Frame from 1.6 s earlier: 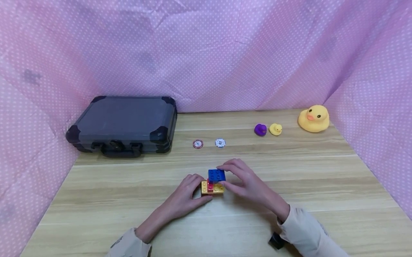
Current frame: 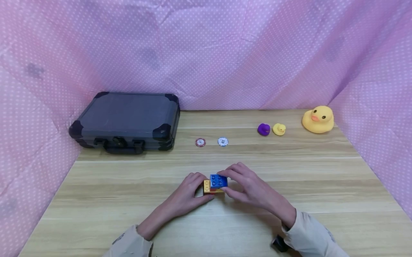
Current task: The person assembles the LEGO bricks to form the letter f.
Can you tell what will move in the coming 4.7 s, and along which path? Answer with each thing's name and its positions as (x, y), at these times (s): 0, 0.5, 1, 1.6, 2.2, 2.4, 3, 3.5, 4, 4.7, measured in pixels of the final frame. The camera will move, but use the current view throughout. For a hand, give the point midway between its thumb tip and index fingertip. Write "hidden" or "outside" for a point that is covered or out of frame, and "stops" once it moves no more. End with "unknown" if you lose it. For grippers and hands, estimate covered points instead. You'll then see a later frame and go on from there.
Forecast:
blue curved LEGO brick: (219, 181) (219, 181) (219, 181) (219, 181) (219, 180) (219, 178) (218, 168) (219, 159) stops
red and yellow LEGO brick assembly: (213, 189) (213, 189) (213, 189) (213, 189) (213, 188) (214, 187) (213, 181) (214, 173) (214, 168) (214, 169)
left hand: (211, 192) (211, 192) (211, 192) (211, 192) (211, 190) (206, 186) (203, 179) (206, 170) stops
right hand: (219, 185) (219, 184) (219, 184) (223, 188) (224, 188) (224, 187) (223, 181) (223, 172) (222, 168) (222, 168)

